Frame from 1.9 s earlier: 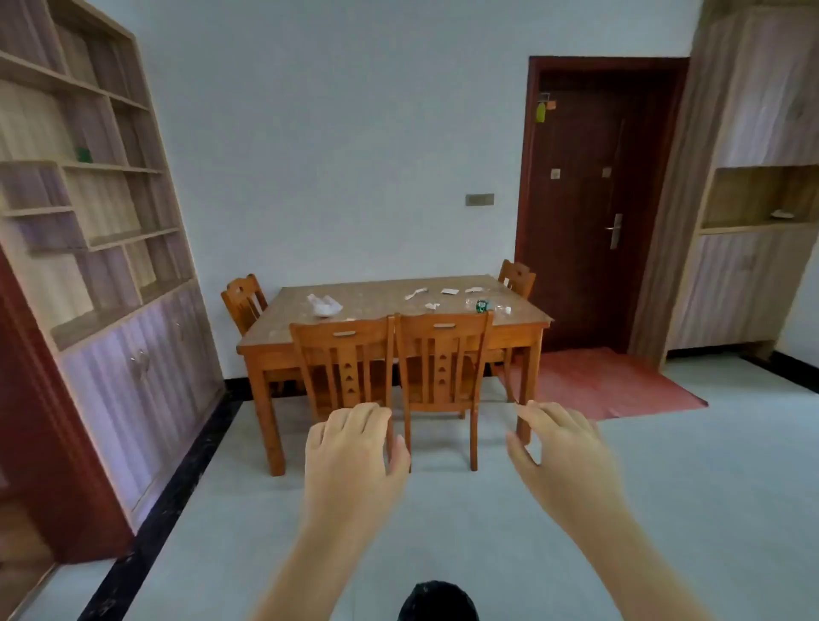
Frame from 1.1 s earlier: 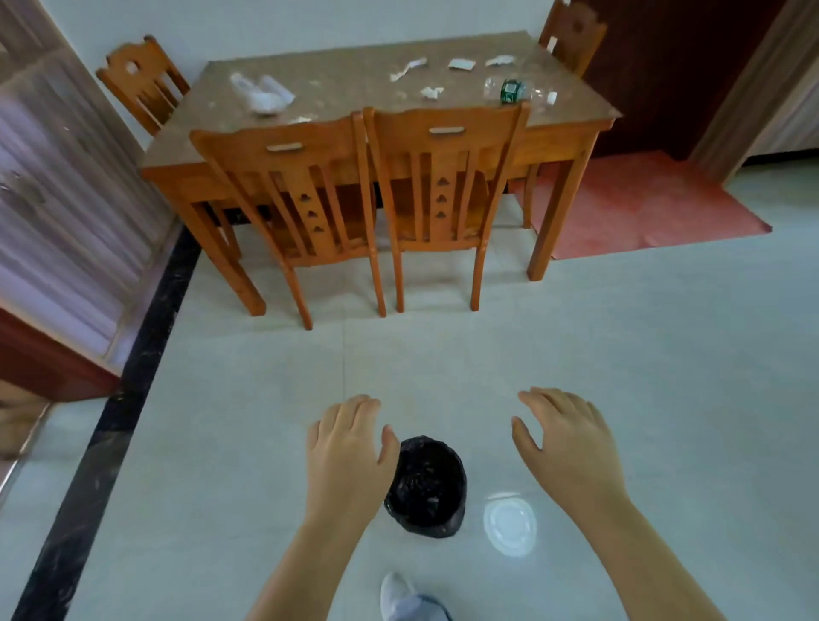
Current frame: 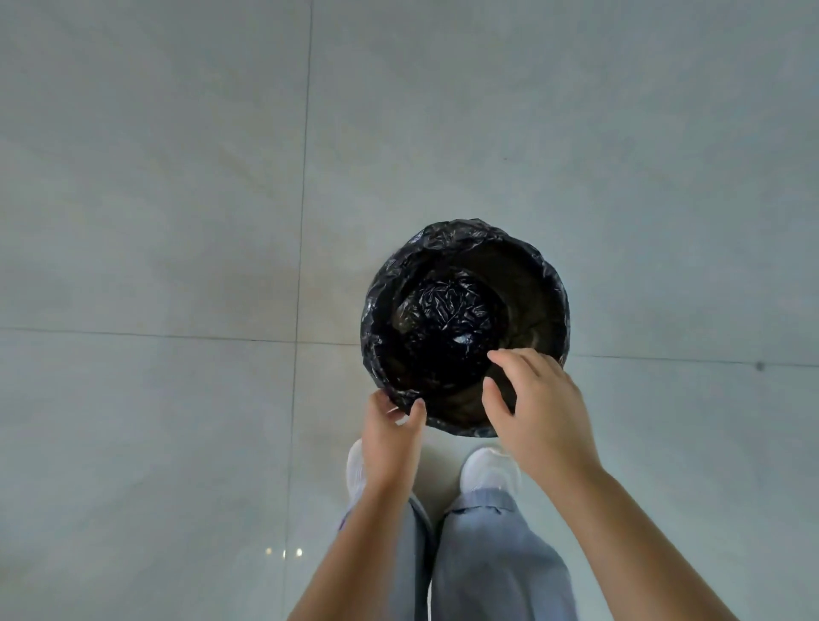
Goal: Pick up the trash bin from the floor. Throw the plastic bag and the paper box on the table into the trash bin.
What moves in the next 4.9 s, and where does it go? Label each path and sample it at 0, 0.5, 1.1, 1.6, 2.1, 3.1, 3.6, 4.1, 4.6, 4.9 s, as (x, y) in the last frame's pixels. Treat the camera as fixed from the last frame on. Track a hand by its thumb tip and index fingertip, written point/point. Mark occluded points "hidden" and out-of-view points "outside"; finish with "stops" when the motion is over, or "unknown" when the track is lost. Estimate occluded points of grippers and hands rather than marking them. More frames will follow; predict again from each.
left hand: (417, 401)/(406, 396) (401, 390)/(388, 391) unknown
right hand: (490, 382)/(490, 355) (536, 357)/(534, 323) unknown

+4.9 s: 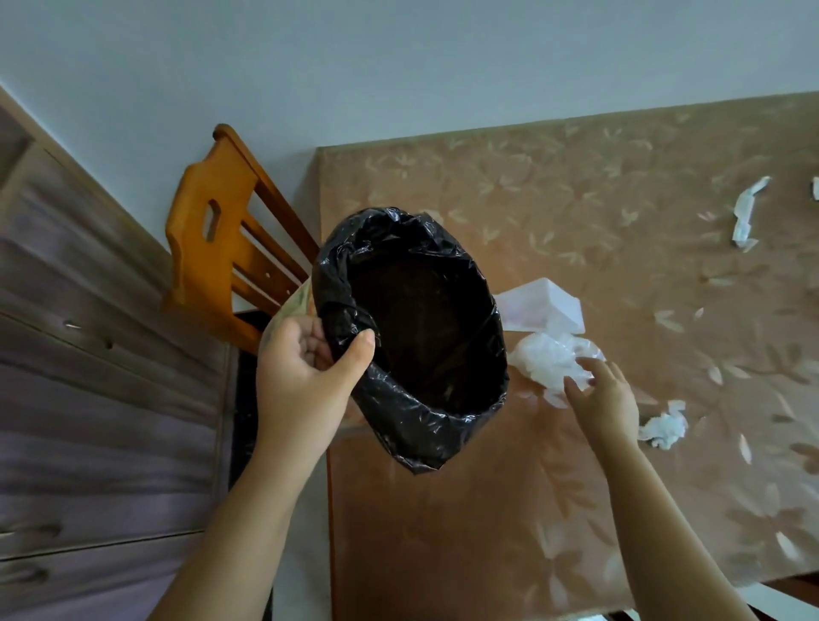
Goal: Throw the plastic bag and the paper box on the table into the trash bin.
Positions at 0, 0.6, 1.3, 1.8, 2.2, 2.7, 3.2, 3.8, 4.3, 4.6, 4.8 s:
trash bin with black liner: (404, 335) (406, 342) (337, 407) (299, 409) (248, 377) (185, 296) (271, 227) (387, 163) (404, 154) (386, 146) (362, 143)
clear plastic bag: (553, 361) (545, 358) (480, 325) (436, 303) stops
white and pink paper box: (540, 307) (540, 307) (540, 307) (540, 307) (540, 307) (540, 307) (540, 307) (540, 307) (537, 294) (528, 291) (526, 260)
left hand: (369, 331)/(343, 329) (358, 331)/(337, 336) (282, 388)/(268, 380) (246, 395)/(225, 392) (183, 377)/(180, 373) (147, 276)/(164, 279) (248, 211)/(245, 222) (368, 153)/(355, 147) (385, 140)/(372, 136) (365, 128)/(358, 127) (345, 125)/(340, 121)
right hand: (568, 382)/(576, 361) (580, 369)/(574, 369) (534, 342)/(525, 354) (376, 369)/(364, 350) (385, 349)/(390, 324) (352, 383)/(367, 363) (425, 348)/(435, 334) (532, 287)/(544, 280) (541, 293)/(544, 292) (533, 274)/(532, 273) (524, 233)/(526, 231)

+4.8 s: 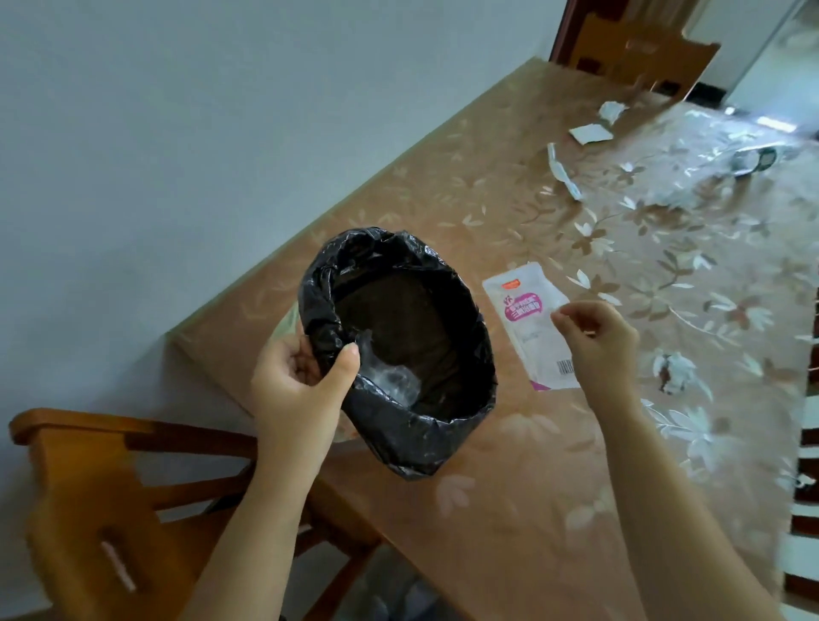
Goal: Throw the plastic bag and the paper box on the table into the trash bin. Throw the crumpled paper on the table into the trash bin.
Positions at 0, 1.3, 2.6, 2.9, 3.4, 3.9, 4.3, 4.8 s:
trash bin with black liner: (394, 351) outside outside outside outside outside outside outside
white and pink paper box: (535, 324) (585, 444) stops
small crumpled paper: (674, 371) (674, 371) (674, 371) (674, 371) (621, 373) (587, 389) (567, 342) (682, 238)
left hand: (354, 344)/(341, 343) outside outside outside outside outside outside outside
right hand: (555, 314)/(557, 312) outside outside (790, 370)/(767, 362) (699, 374)/(680, 362) (726, 385)/(725, 388) outside outside

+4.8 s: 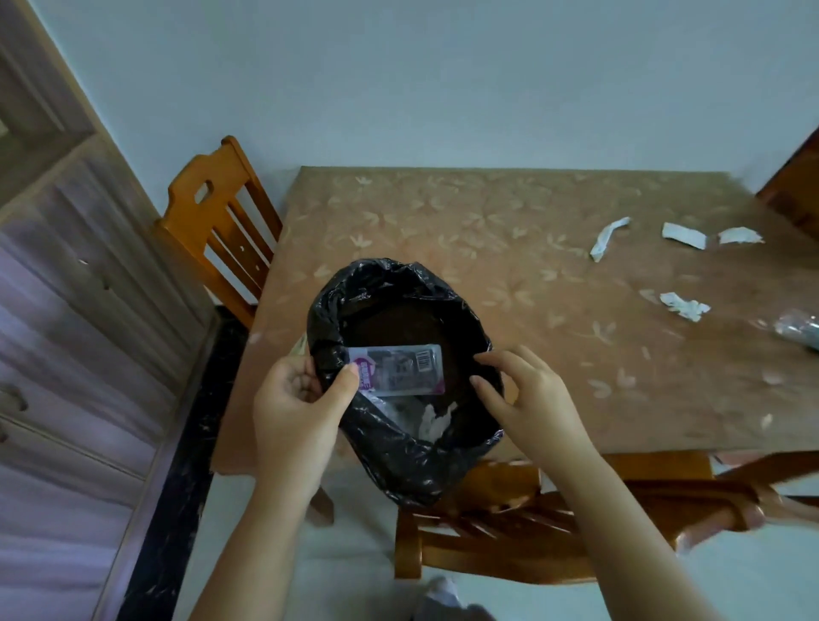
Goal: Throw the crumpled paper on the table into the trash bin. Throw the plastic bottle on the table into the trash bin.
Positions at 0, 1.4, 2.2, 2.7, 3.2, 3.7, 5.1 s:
trash bin with black liner: (402, 378) outside outside outside outside outside outside
plastic bottle with green label: (800, 329) (800, 329) (800, 329) (788, 347) (795, 327) (778, 357) (759, 297)
left hand: (352, 368)/(335, 366) outside outside unknown
right hand: (474, 376)/(474, 354) outside outside outside outside outside outside

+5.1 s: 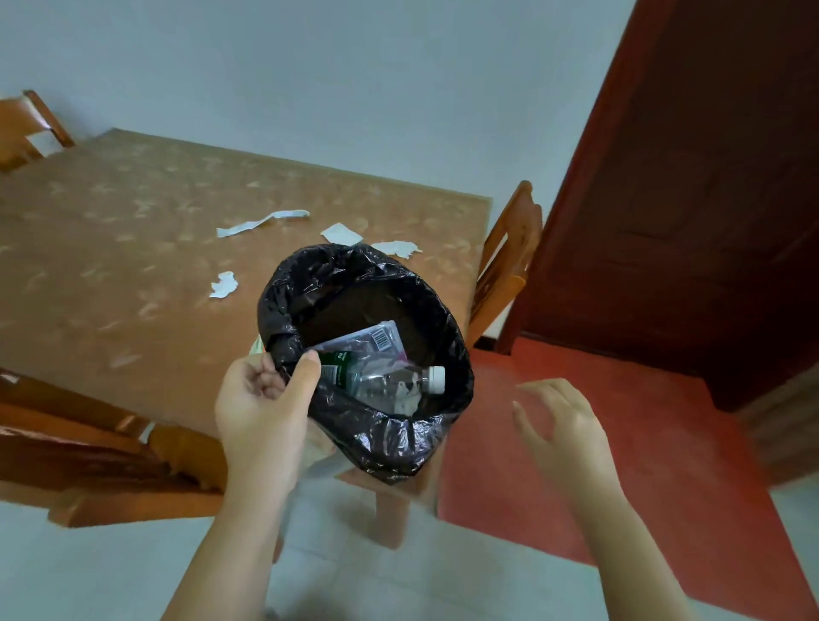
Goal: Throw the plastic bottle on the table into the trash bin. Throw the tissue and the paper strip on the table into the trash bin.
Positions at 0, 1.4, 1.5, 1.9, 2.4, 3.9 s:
trash bin with black liner: (363, 361) (365, 218) (360, 210) (346, 206) (352, 203) (302, 229)
wrinkled white tissue: (397, 248) (397, 248) (397, 248) (392, 257) (396, 279) (283, 378)
left hand: (305, 355)/(276, 381) (342, 212)/(333, 235) (337, 204)/(329, 227) (324, 200)/(320, 218) (334, 203)/(333, 219) (278, 231)/(275, 253)
right hand: (514, 405)/(515, 392) (417, 228)/(410, 222) (414, 226)/(410, 226) (406, 242)/(400, 238) (417, 255)/(415, 256) (358, 223)/(353, 221)

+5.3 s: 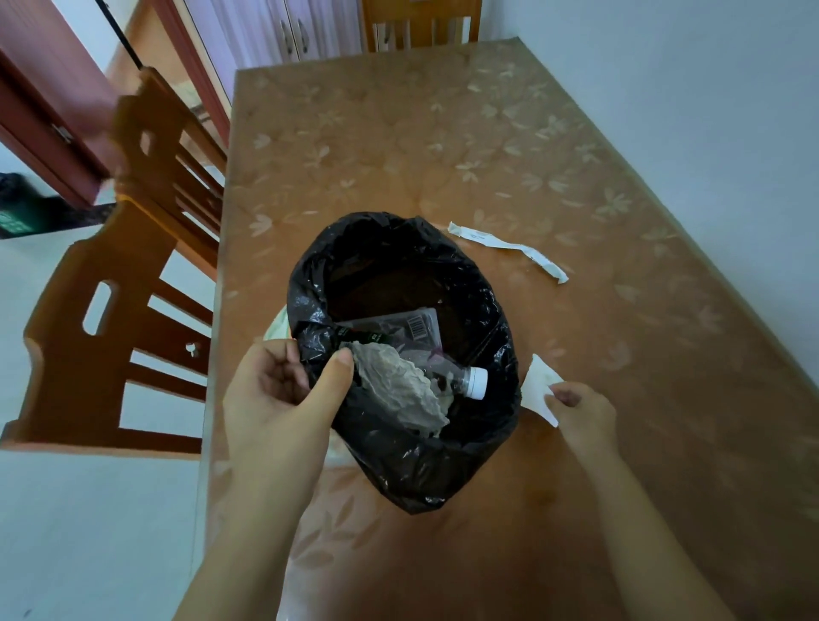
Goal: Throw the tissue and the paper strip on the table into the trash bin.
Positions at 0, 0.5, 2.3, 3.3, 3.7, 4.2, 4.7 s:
trash bin with black liner: (402, 359) (322, 480) (444, 250) (374, 342) (295, 450) (222, 535) (137, 495)
folded white tissue: (540, 388) (498, 414) (333, 350) stops
long white paper strip: (511, 247) (511, 247) (522, 242) (501, 256) (384, 353) (224, 453) (141, 448)
left hand: (336, 350)/(313, 370) (249, 463)/(216, 496) (408, 239)/(379, 251) (309, 329)/(294, 345) (212, 432)/(193, 455) (137, 520)/(107, 555) (50, 510)/(21, 548)
right hand: (549, 396)/(547, 391) (512, 421)/(517, 417) (556, 275)/(560, 266) (541, 343)/(544, 340) (496, 412)/(496, 418) (327, 452)/(317, 449) (342, 363)/(338, 355)

